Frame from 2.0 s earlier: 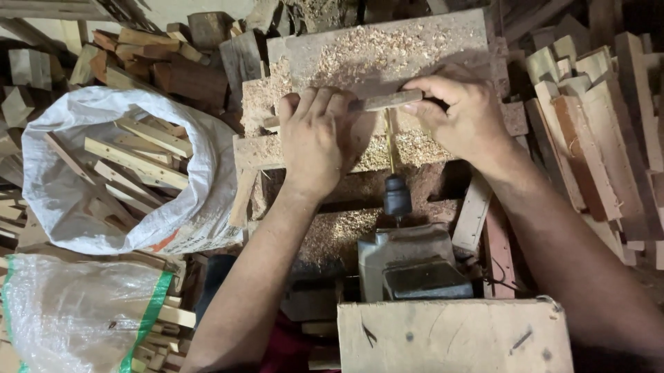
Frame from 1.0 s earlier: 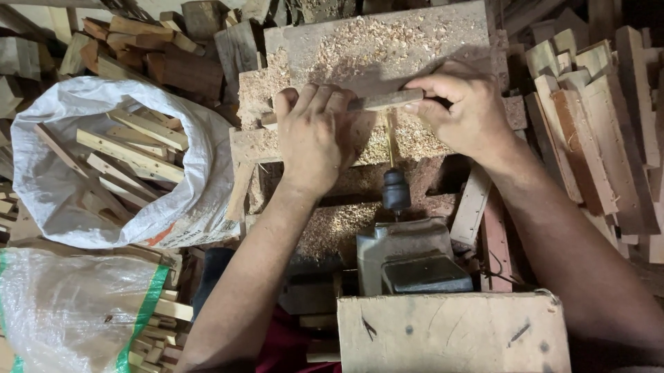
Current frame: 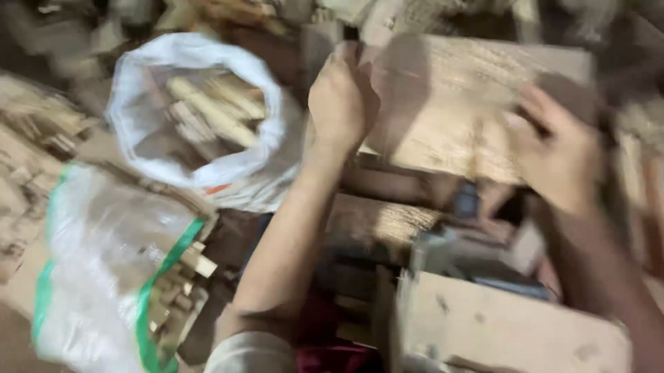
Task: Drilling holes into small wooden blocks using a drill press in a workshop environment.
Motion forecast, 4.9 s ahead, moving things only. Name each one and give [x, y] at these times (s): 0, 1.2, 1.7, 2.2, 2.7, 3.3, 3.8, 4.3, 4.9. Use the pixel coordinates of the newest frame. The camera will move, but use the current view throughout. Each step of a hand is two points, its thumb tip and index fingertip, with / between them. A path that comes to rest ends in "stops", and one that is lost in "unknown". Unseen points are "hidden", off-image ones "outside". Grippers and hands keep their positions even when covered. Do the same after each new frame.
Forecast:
gray-brown wooden slat: [351, 54] [214, 124] stops
thin pinkish wooden slat: hidden outside outside [528, 113] [536, 115] [535, 116] [536, 116] [540, 103] [474, 105]
left hand: [366, 70]/[355, 48] [436, 116]/[442, 102] [440, 123]/[456, 95] [463, 123]/[471, 106] [472, 120]/[476, 112] [470, 123]/[468, 115] [464, 122]/[471, 113] [449, 131]/[458, 101] [470, 122]/[470, 106]
right hand: [516, 124]/[531, 89] outside outside [517, 135]/[538, 112] [512, 130]/[535, 114] [511, 126]/[537, 118] [511, 128]/[537, 117] [530, 124]/[558, 90] [506, 127]/[508, 105]

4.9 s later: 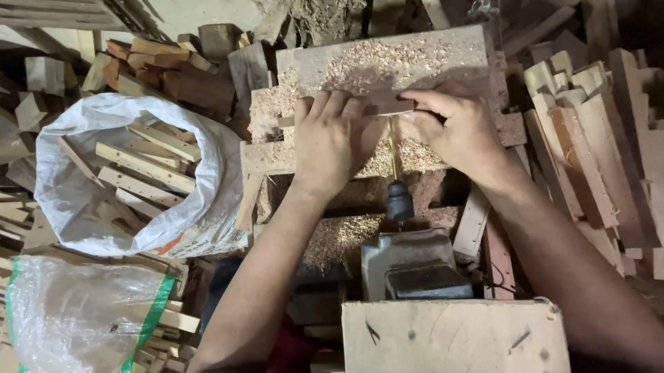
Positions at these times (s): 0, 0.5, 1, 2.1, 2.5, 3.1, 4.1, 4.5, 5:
thin pinkish wooden slat: [351, 112] [345, 114] [343, 116] [294, 81] [135, 171] [151, 185] stops
pale yellow wooden slat: hidden hidden hidden hidden hidden hidden [558, 101] [424, 109] [434, 105]
left hand: [373, 120]/[366, 105] [366, 120]/[361, 107] [365, 127]/[360, 109] [312, 90]/[311, 69] [161, 146]/[146, 161] [354, 135]/[355, 112] [369, 131]/[367, 98] [370, 114]/[362, 98] [379, 122]/[376, 109]
right hand: [410, 115]/[404, 94] [405, 113]/[404, 98] [400, 113]/[402, 99] [420, 100]/[428, 65] [441, 103]/[444, 73] [632, 104]/[644, 83] [618, 127]/[637, 111] [451, 116]/[448, 98] [421, 116]/[439, 98]

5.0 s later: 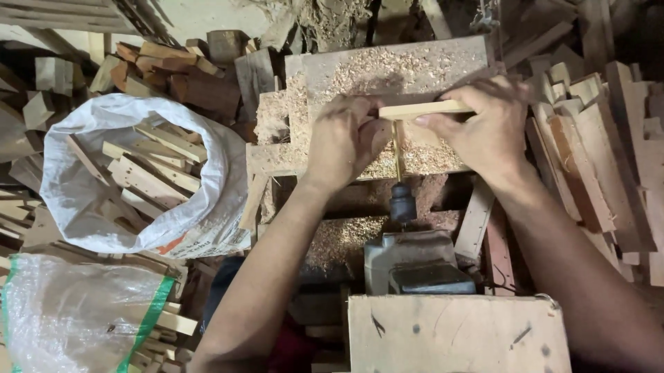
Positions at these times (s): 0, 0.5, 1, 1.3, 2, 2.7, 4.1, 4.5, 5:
pale yellow wooden slat: [438, 108] [440, 110] [436, 112] [437, 112] [438, 115] [439, 120] [360, 120] stops
left hand: [383, 124]/[380, 111] [380, 125]/[381, 113] [376, 126]/[377, 120] [374, 127]/[377, 115] [365, 129]/[377, 122] [386, 129]/[382, 124] [375, 131]/[359, 115] stops
right hand: [424, 119]/[443, 102] [421, 120]/[445, 102] [421, 118]/[444, 101] [420, 120]/[444, 101] [422, 125]/[446, 106] [426, 124]/[441, 106] [416, 120]/[410, 102] [409, 122]/[410, 105] [413, 121]/[410, 108]

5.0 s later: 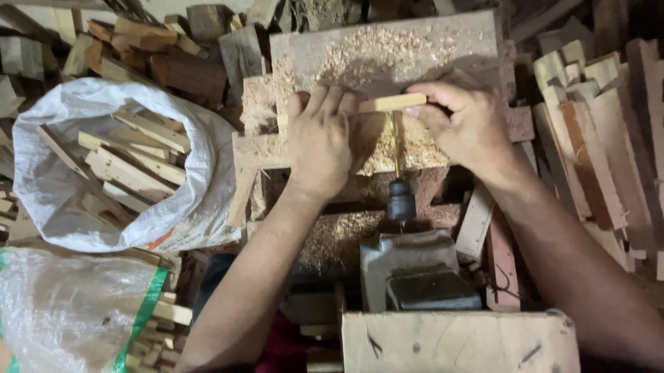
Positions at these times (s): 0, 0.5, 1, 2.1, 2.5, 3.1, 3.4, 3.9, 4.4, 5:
pale yellow wooden slat: [354, 108] [353, 112] [353, 114] [120, 134] [143, 170] stops
orange-tan wooden slat: hidden hidden hidden hidden hidden hidden outside [609, 49] [418, 100] [427, 107]
left hand: [369, 118]/[358, 104] [364, 123]/[358, 107] [364, 136]/[356, 110] [130, 148]/[136, 149] [271, 117]/[259, 93] [342, 132]/[337, 107] [346, 132]/[342, 108] [332, 128]/[346, 93] [367, 110]/[364, 102] [364, 134]/[368, 103]
right hand: [413, 109]/[410, 95] [406, 113]/[408, 97] [406, 115]/[407, 98] [440, 97]/[439, 67] [438, 111]/[439, 84] outside outside [651, 102]/[626, 116] [426, 115]/[449, 86] [419, 117]/[445, 95]

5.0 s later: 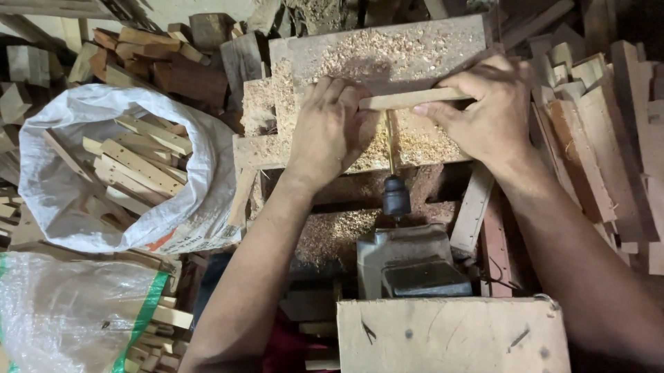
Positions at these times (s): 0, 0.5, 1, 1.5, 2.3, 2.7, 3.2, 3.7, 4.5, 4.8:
orange-tan wooden slat: [420, 98] [420, 98] [419, 97] [422, 98] [359, 101] [341, 106] [340, 107] [341, 107] [343, 112] [344, 117]
left hand: [359, 127]/[362, 95] [357, 126]/[361, 98] [374, 108]/[358, 102] [356, 127]/[361, 100] [359, 114]/[351, 95] [367, 112]/[357, 96] [367, 106]/[351, 93] [368, 107]/[355, 94] [365, 111]/[356, 98] [370, 129]/[357, 112]
right hand: [412, 109]/[438, 88] [416, 104]/[439, 89] [412, 104]/[437, 93] [410, 114]/[439, 90] [421, 104]/[415, 80] [410, 102]/[403, 83] [410, 102]/[405, 86] [410, 102]/[403, 89] [408, 109]/[405, 94] [406, 117]/[410, 100]

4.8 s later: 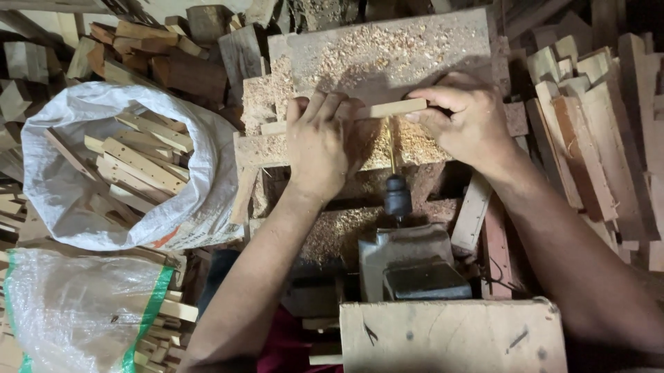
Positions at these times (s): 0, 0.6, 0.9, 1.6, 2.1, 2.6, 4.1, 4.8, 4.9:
orange-tan wooden slat: [345, 115] [255, 54] [128, 144] [148, 180] stops
thin reddish-brown wooden slat: hidden hidden hidden hidden outside outside [412, 98] stops
left hand: [372, 127]/[359, 110] [252, 88]/[222, 69] [113, 149]/[113, 151] [324, 137]/[324, 106] [335, 127]/[334, 103] [332, 129]/[334, 97] [368, 110]/[361, 103] [367, 117]/[364, 101] [358, 122]/[365, 101]
right hand: [409, 115]/[412, 97] [417, 100]/[418, 62] [429, 93]/[430, 59] outside outside outside [416, 103]/[437, 87] [412, 110]/[437, 90] [412, 109]/[438, 88]

